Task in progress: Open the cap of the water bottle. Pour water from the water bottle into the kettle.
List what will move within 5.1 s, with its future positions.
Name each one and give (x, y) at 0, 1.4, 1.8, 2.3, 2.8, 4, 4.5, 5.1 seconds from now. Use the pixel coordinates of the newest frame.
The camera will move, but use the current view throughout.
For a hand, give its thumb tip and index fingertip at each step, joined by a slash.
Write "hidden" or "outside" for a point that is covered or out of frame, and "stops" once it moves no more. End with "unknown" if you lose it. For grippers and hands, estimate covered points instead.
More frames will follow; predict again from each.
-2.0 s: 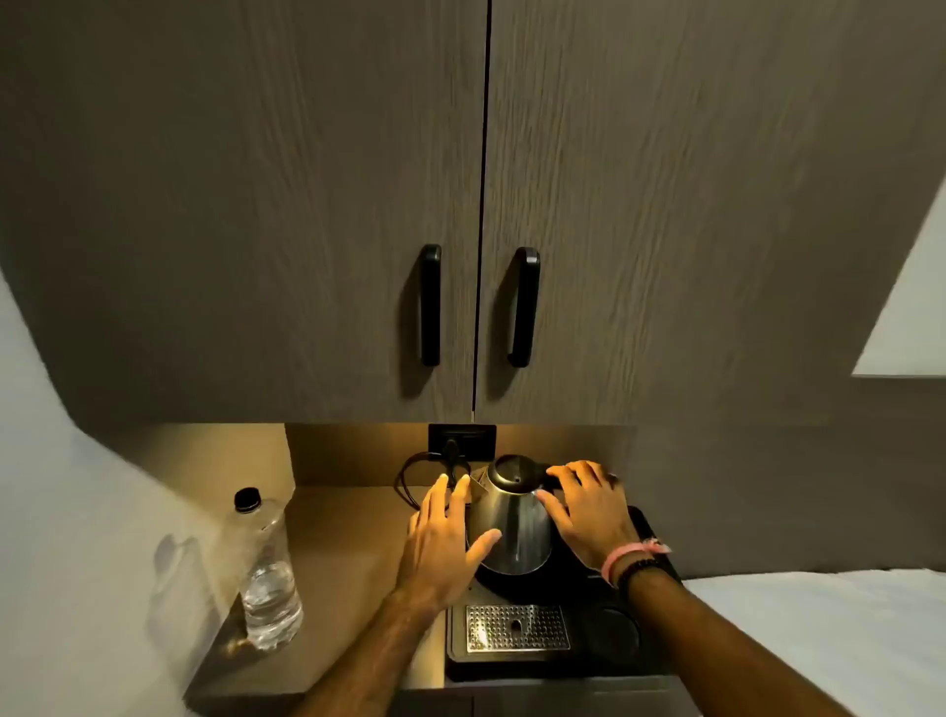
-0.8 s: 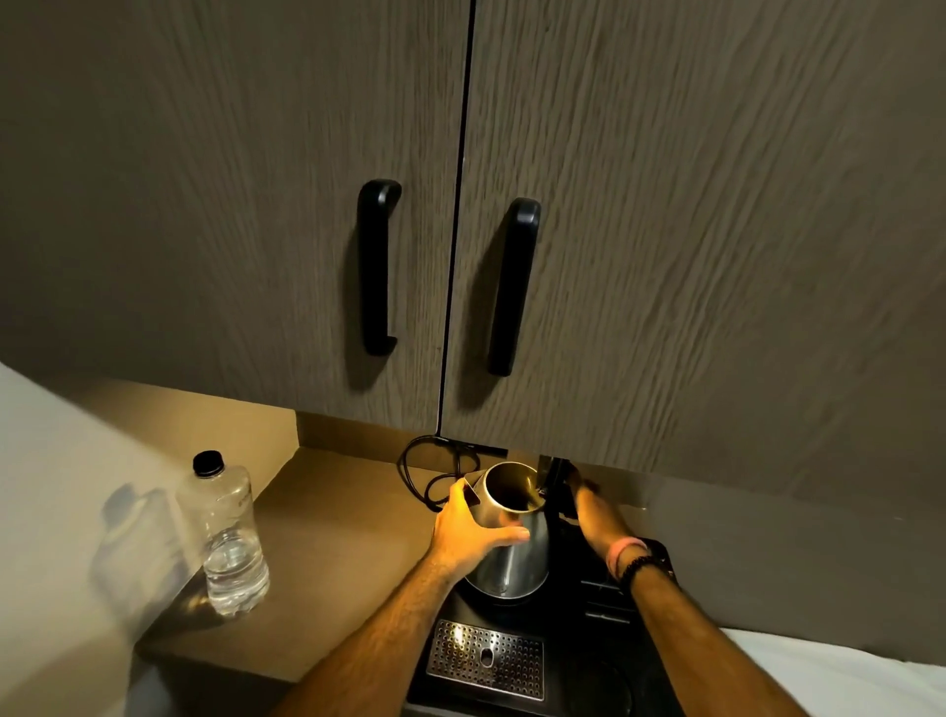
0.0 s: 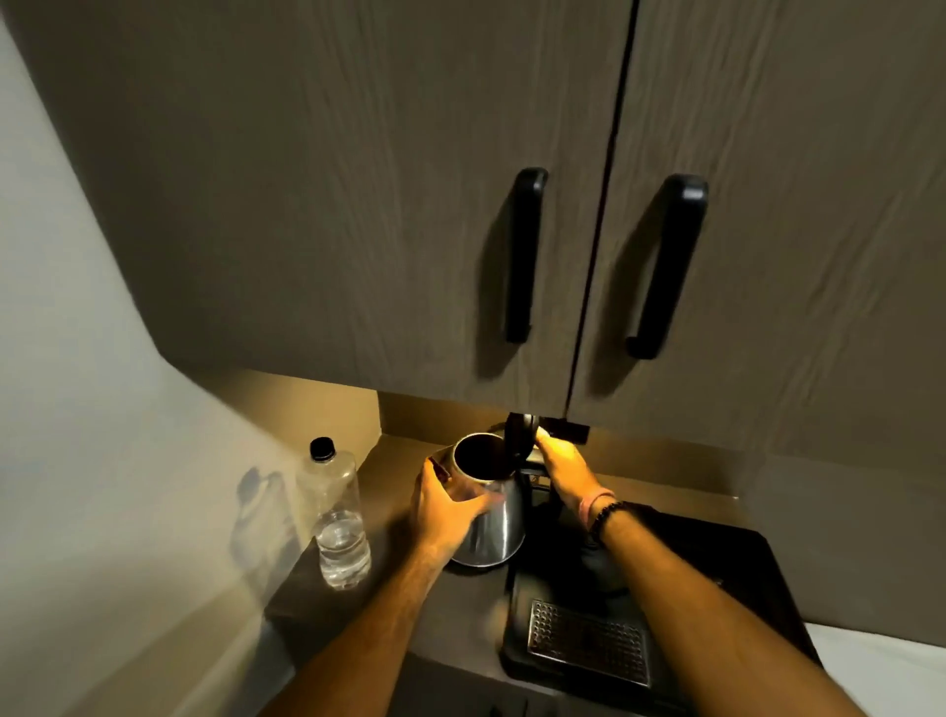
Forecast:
stainless steel electric kettle: (486, 506) (444, 528) stops
clear plastic water bottle: (337, 519) (337, 519) (337, 519) (337, 519) (337, 519) (342, 540) (352, 529) (354, 528)
small black bottle cap: (322, 448) (317, 446) (316, 443) (351, 457) (394, 593) stops
left hand: (506, 498)/(435, 460) (349, 446)/(320, 441) (358, 438)/(313, 445) (381, 464)/(352, 451) (404, 603)/(387, 582) (384, 540)/(379, 468) (384, 540)/(383, 479) (385, 541)/(384, 480)
right hand: (531, 435)/(520, 440) (482, 447)/(487, 443) (482, 448)/(486, 444) (480, 442)/(486, 441) (481, 452)/(488, 445) (482, 477)/(483, 446) (480, 470)/(487, 444) (480, 467)/(488, 443)

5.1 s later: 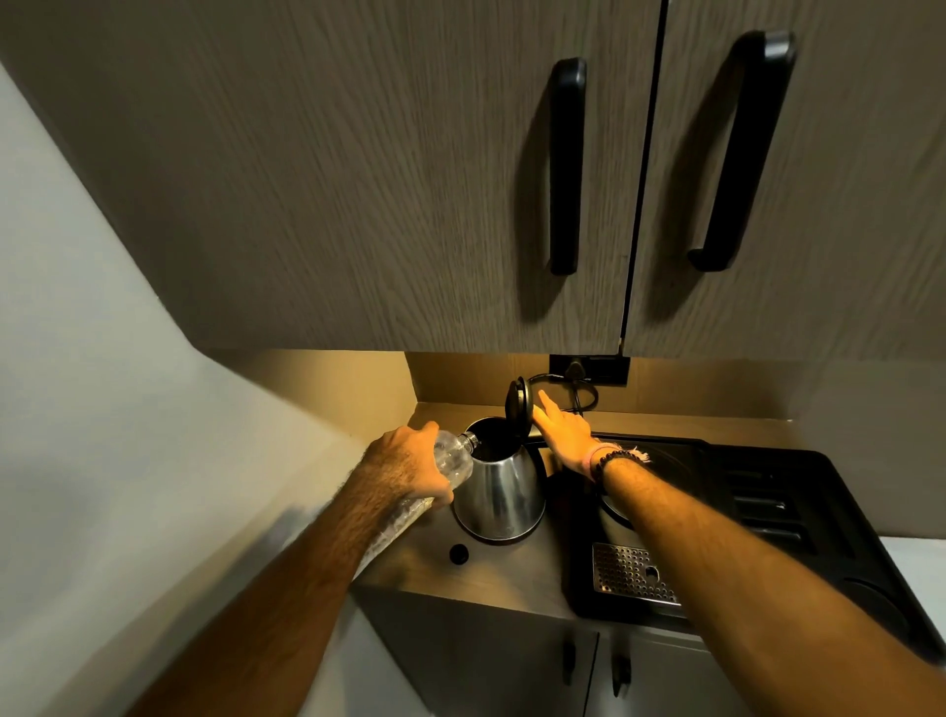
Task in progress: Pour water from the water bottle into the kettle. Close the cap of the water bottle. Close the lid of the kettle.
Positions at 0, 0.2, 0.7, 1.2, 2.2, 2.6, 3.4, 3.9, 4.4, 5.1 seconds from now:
clear plastic water bottle: (414, 494) (412, 496) (399, 507) (392, 483) stops
small black bottle cap: (458, 554) (458, 554) (458, 554) (458, 554) (462, 526) (372, 415) stops
left hand: (444, 503)/(433, 445) (447, 501)/(433, 441) (445, 483)/(407, 419) (426, 463)/(358, 435) (465, 525)/(461, 506) (382, 410)/(373, 403) (361, 424)/(361, 406) (469, 435)/(453, 403) (504, 468)/(467, 423) (496, 453)/(446, 451)
right hand: (526, 422)/(530, 397) (529, 425)/(528, 398) (527, 425)/(529, 399) (527, 418)/(529, 400) (523, 416)/(523, 396) (519, 414)/(522, 394) (523, 417)/(526, 398) (489, 423)/(515, 409) (523, 433)/(540, 412) (542, 453)/(537, 430)

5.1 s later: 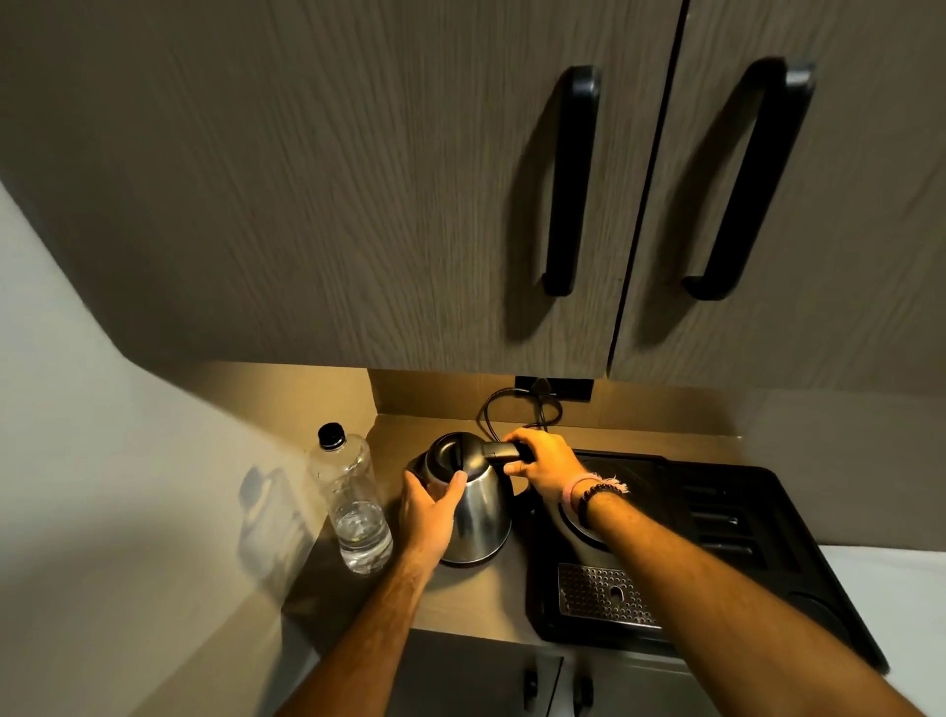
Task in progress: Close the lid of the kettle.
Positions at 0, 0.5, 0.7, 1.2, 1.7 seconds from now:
stainless steel electric kettle: (469, 503) (565, 452) (611, 458) (630, 476) (639, 477)
left hand: (463, 471)/(409, 468) (558, 414)/(508, 404) (606, 427)/(567, 415) (630, 444)/(568, 423) (634, 469)/(563, 425)
right hand: (509, 470)/(504, 447) (613, 419)/(603, 396) (658, 431)/(651, 409) (679, 450)/(675, 421) (694, 468)/(706, 428)

